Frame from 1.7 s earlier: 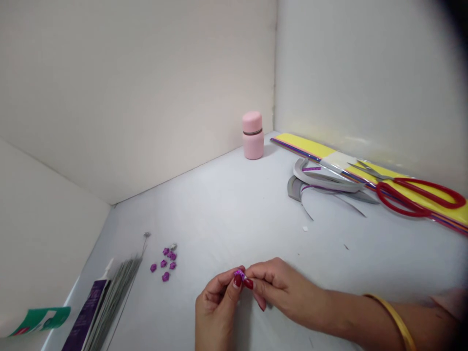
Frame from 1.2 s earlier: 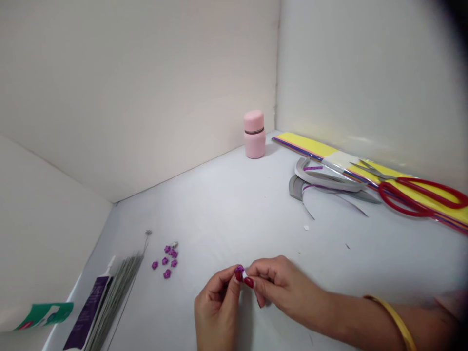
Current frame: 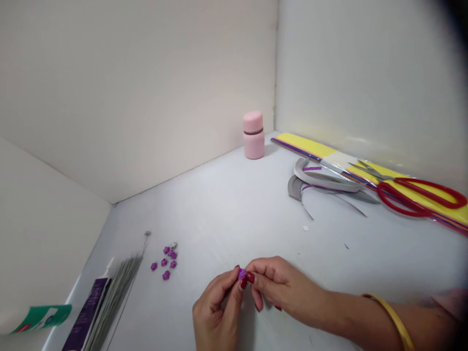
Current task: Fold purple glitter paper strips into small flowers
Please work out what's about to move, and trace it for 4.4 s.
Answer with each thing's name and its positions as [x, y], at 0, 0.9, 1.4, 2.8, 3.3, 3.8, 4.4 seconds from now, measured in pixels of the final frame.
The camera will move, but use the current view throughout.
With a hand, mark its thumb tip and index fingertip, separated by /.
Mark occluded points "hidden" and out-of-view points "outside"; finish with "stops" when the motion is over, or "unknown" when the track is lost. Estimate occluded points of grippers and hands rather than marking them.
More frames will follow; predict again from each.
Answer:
left hand: [244, 280]/[242, 272] [239, 272]/[240, 278] [243, 273]/[244, 279] [242, 283]/[242, 268] [242, 288]/[250, 264] [242, 277]/[249, 279] [241, 274]/[244, 278]

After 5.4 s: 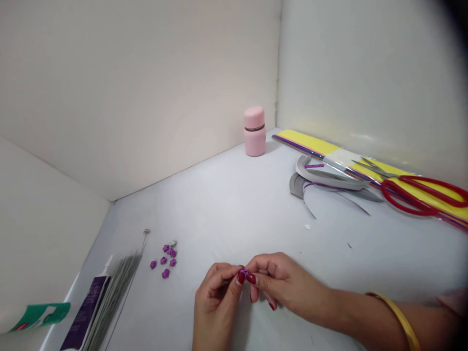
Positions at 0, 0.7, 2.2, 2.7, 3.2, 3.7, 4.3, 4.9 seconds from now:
left hand: [244, 275]/[249, 274] [243, 272]/[240, 269] [241, 275]/[242, 265] [243, 271]/[239, 266] [244, 274]/[242, 268] [245, 278]/[246, 270] [244, 274]/[242, 268] [246, 281]/[243, 263]
right hand: [244, 275]/[245, 289] [244, 281]/[247, 289] [245, 279]/[253, 289] [244, 277]/[247, 286] [247, 278]/[250, 285] [246, 277]/[250, 288] [248, 279]/[249, 284] [247, 269]/[255, 281]

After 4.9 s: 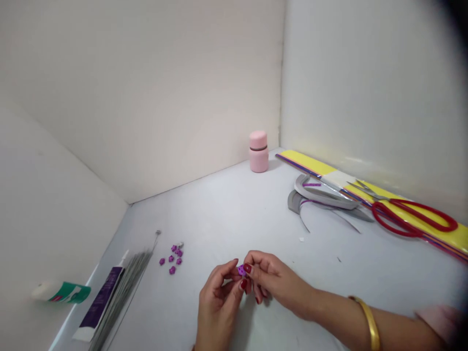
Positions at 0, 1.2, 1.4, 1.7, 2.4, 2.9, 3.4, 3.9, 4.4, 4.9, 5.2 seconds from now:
folded purple glitter paper strip: [242, 270] [248, 277] [250, 279] [251, 278] [247, 275] stops
left hand: [242, 277]/[240, 263] [244, 270]/[250, 292] [245, 272]/[252, 294] [247, 274]/[253, 293] [245, 270]/[249, 281] [244, 269]/[248, 282] [247, 271]/[250, 282] [252, 273]/[251, 269] stops
right hand: [243, 265]/[249, 278] [246, 275]/[254, 286] [247, 278]/[256, 291] [251, 275]/[258, 293] [248, 272]/[253, 278] [251, 280]/[253, 284] [250, 274]/[254, 275] [251, 270]/[254, 276] [250, 279]/[255, 275] [251, 267]/[255, 275] [252, 272]/[254, 276]

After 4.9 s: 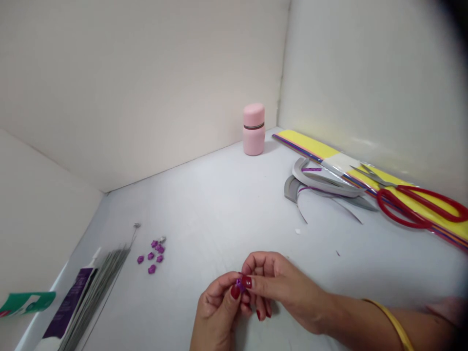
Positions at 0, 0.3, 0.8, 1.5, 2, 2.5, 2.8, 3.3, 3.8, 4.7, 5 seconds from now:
right hand: [239, 278]/[244, 282] [241, 284]/[243, 283] [240, 291]/[246, 286] [239, 287]/[245, 284] [241, 273]/[241, 287] [239, 285]/[247, 287] [241, 292]/[252, 288] [240, 288]/[252, 288] [241, 288]/[251, 290] [244, 292]/[248, 290] [244, 290]/[250, 291]

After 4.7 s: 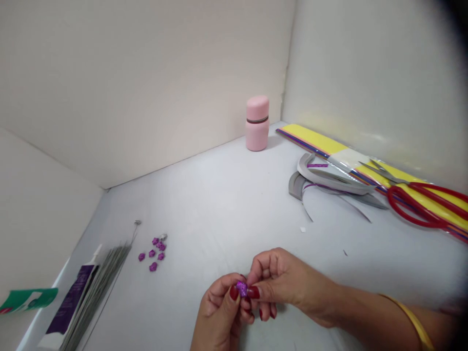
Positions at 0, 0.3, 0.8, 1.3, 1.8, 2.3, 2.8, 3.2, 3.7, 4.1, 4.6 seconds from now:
left hand: [242, 286]/[244, 280] [243, 289]/[244, 281] [244, 286]/[243, 282] [246, 289]/[246, 282] [243, 289]/[244, 283] [245, 289]/[247, 285] [243, 290]/[247, 288] [248, 293]/[248, 290] [244, 289]/[247, 287] [248, 293]/[250, 291] [243, 289]/[244, 283]
right hand: [248, 295]/[252, 292] [248, 292]/[254, 292] [244, 297]/[251, 297] [250, 301]/[253, 293] [248, 298]/[253, 292] [248, 299]/[254, 292] [251, 304]/[254, 295] [250, 303]/[256, 295] [251, 302]/[254, 294] [252, 305]/[256, 295] [249, 285]/[253, 292]

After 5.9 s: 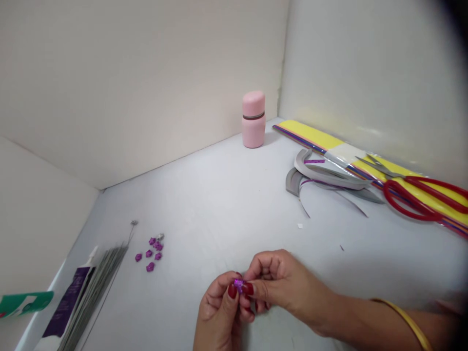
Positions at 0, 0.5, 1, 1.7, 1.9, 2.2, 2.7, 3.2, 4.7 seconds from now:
right hand: [242, 287]/[249, 291] [241, 291]/[250, 290] [240, 290]/[248, 292] [240, 282]/[248, 288] [241, 278]/[249, 287] [243, 278]/[250, 286] [241, 283]/[250, 287] [237, 286]/[244, 289] [238, 292]/[247, 297]

